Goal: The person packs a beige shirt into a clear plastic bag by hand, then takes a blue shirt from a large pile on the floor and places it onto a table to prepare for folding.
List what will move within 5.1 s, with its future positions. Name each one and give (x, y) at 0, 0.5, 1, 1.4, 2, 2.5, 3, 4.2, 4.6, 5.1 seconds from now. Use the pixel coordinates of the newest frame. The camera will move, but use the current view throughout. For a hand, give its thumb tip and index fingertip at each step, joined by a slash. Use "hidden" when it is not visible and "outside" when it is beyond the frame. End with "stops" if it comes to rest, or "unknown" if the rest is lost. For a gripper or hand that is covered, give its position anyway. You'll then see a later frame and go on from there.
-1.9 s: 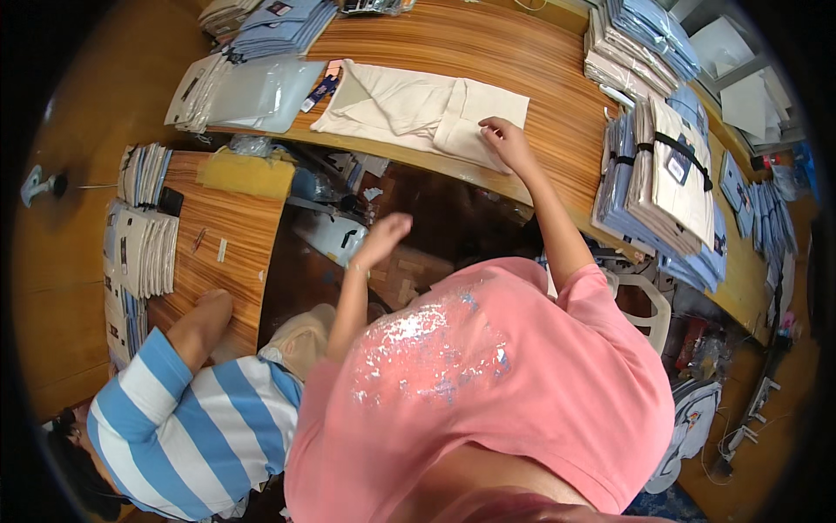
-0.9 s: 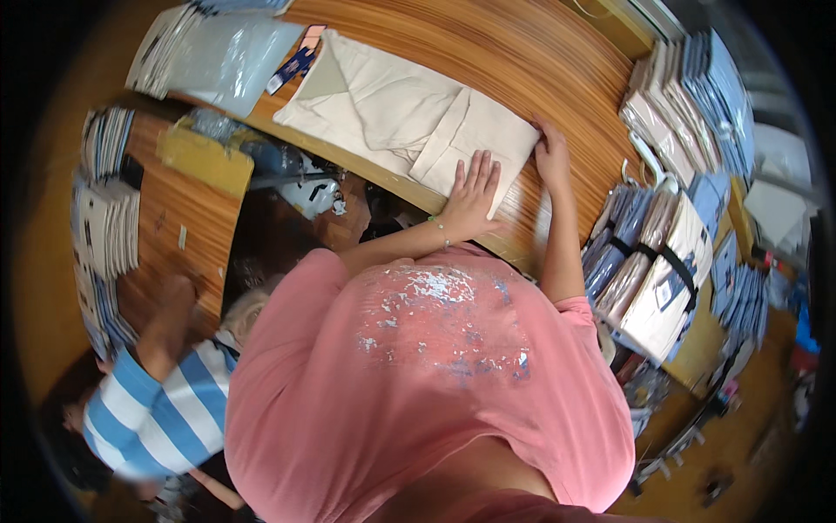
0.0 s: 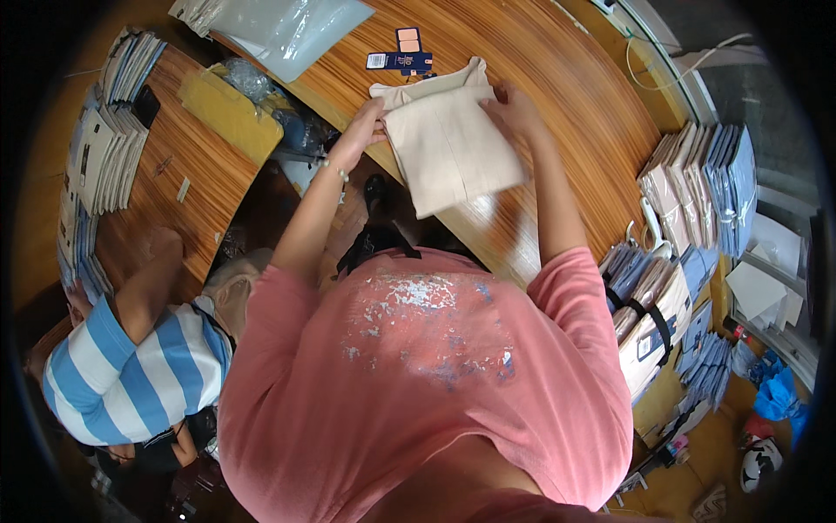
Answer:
beige shirt: (448, 141) (452, 147) (460, 126) (464, 119) (444, 136) (445, 137) (444, 135) (442, 133) (435, 131) (447, 118)
left hand: (384, 105)/(393, 104) (389, 136)/(392, 128) (408, 118)/(407, 107) (414, 106)/(412, 94) (390, 104)/(394, 100) (380, 97)/(384, 95) (364, 89)/(374, 94) (433, 110)/(425, 105) (381, 109)/(370, 100) (402, 65)/(401, 57)
right hand: (485, 102)/(491, 95) (488, 105)/(495, 113) (490, 90)/(481, 83) (485, 86)/(482, 73) (470, 75)/(467, 82) (470, 72)/(463, 71) (470, 72)/(464, 68) (464, 74)/(467, 63) (461, 69)/(472, 59) (498, 66)/(502, 63)

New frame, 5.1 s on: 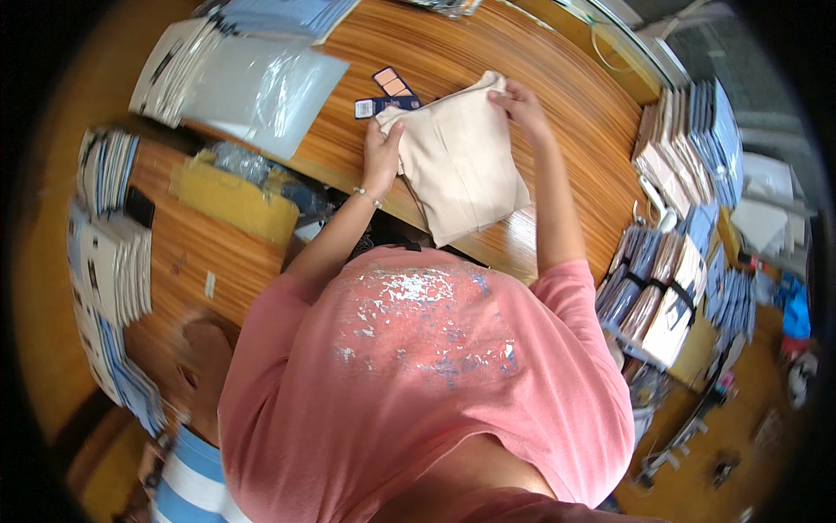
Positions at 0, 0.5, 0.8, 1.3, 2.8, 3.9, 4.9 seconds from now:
beige shirt: (457, 160) (513, 185) (494, 200) (490, 193) (496, 190) (497, 190) (489, 195)
left hand: (405, 120)/(399, 111) (439, 200)/(464, 216) (423, 194)/(433, 188) (423, 222)/(429, 211) (468, 223)/(469, 219) (464, 233)/(472, 228) (424, 215)/(425, 208)
right hand: (493, 97)/(494, 92) (537, 268)/(532, 262) (524, 270)/(527, 264) (505, 265)/(507, 259) (488, 234)/(490, 231) (491, 233)/(494, 229) (515, 267)/(522, 261)

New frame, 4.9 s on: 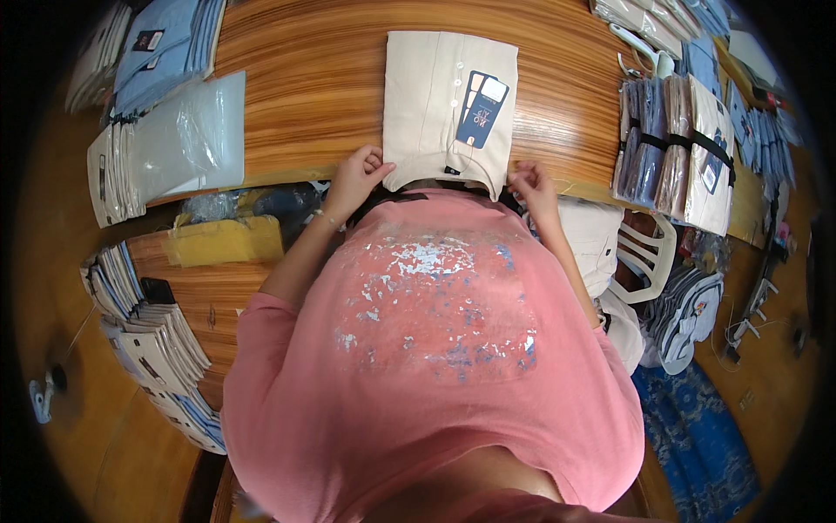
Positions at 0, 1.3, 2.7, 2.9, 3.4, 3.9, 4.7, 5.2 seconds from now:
clear plastic bag: hidden (191, 147) (223, 52) (317, 46) outside outside outside outside
left hand: (390, 165)/(387, 157) (201, 142)/(170, 142) (207, 38)/(182, 13) outside outside outside/(382, 2) (398, 26)/(395, 25) (395, 45)/(396, 36)
right hand: (512, 173)/(518, 163) (201, 131)/(194, 134) outside outside (371, 78)/(366, 79) outside (495, 41)/(498, 44) (501, 52)/(505, 52)

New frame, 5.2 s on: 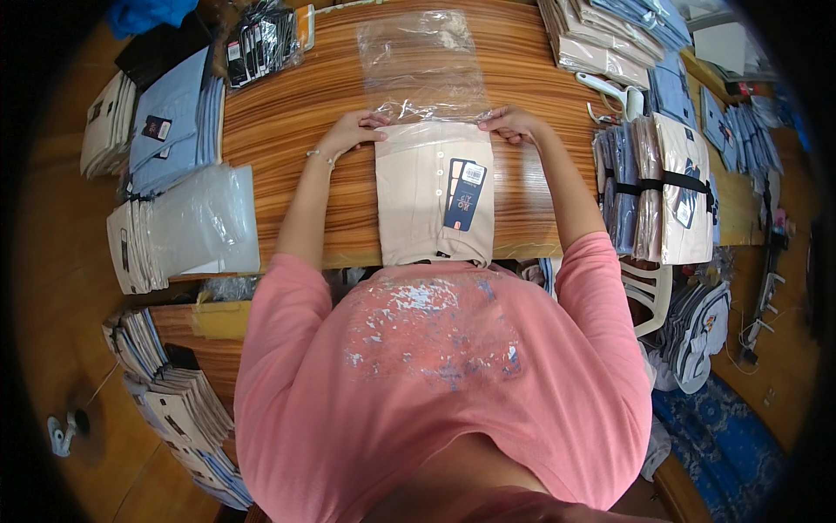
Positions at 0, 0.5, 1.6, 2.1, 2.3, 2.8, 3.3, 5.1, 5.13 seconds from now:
beige shirt: (435, 194) (435, 194) (427, 135) (430, 141) (411, 97) (448, 124) (443, 126) stops
clear plastic bag: (422, 72) (430, 123) (427, 139) (429, 142) (409, 99) (447, 139) (444, 140) (442, 133) (440, 135)
left hand: (385, 136)/(384, 125) (385, 191)/(387, 174) (443, 224)/(448, 174) (431, 184)/(431, 141) (401, 139)/(379, 120) (440, 228)/(449, 231) (439, 219)/(447, 201) (437, 219)/(448, 193) (434, 225)/(443, 199)
right hand: (480, 129)/(484, 127) (487, 190)/(487, 189) (487, 182)/(488, 180) (468, 182)/(462, 163) (485, 180)/(486, 154) (498, 169)/(499, 155) (458, 184)/(451, 173) (457, 175)/(448, 157) (455, 175)/(447, 156)

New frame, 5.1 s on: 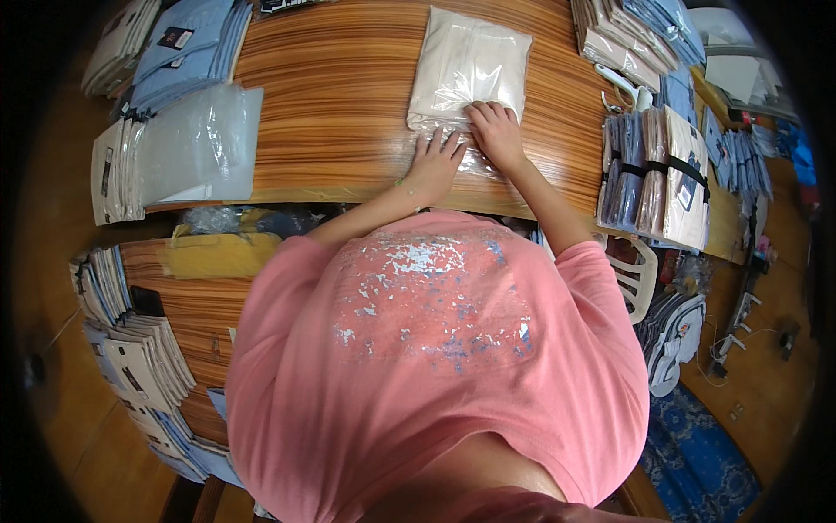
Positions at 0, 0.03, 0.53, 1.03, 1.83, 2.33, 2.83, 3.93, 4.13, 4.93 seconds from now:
beige shirt: (469, 73) (469, 74) (471, 81) (472, 86) (469, 88) (471, 87) (471, 88) (472, 89) (472, 90) (469, 107)
clear plastic bag: (468, 86) (466, 87) (470, 95) (468, 101) (467, 104) (470, 105) (470, 105) (468, 107) (469, 107) (466, 122)
left hand: (449, 168)/(463, 144) (445, 172)/(458, 148) (485, 131)/(502, 121) (478, 142)/(499, 126) (477, 141)/(499, 125) (477, 140)/(500, 125) (476, 140)/(499, 125) (476, 140)/(498, 126) (478, 139)/(499, 126) (409, 146)/(408, 131)
right hand: (474, 129)/(470, 109) (473, 128)/(469, 108) (433, 154)/(434, 147) (427, 188)/(427, 181) (501, 190)/(500, 178) (495, 193)/(495, 180) (495, 201)/(495, 187) (504, 188)/(502, 192) (510, 195)/(510, 198) (511, 190)/(509, 193)

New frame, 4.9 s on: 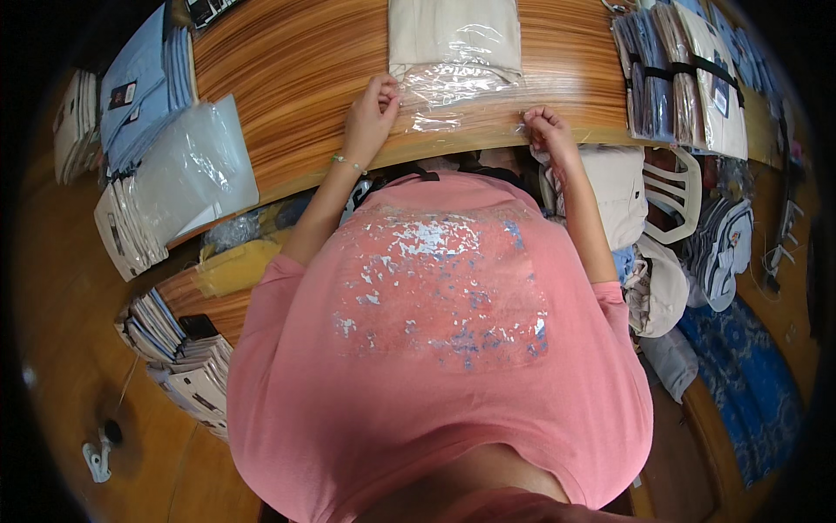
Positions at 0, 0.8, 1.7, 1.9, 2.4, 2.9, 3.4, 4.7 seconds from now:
beige shirt: (455, 35) (455, 35) (454, 12) (455, 10) (454, 8) (454, 7) (453, 4) outside
clear plastic bag: (456, 55) (454, 59) (455, 35) (454, 12) (454, 10) (454, 8) (453, 4) outside
left hand: (402, 97)/(396, 82) (386, 101)/(391, 93) (396, 85)/(397, 78) (390, 55)/(387, 59) (392, 14)/(396, 16) (402, 12)/(396, 18) (402, 20)/(403, 3) outside
right hand: (529, 116)/(528, 119) (601, 187)/(598, 177) (513, 97)/(514, 87) (519, 59)/(518, 62) (515, 30)/(511, 33) (515, 30)/(514, 36) (508, 30)/(510, 23) outside

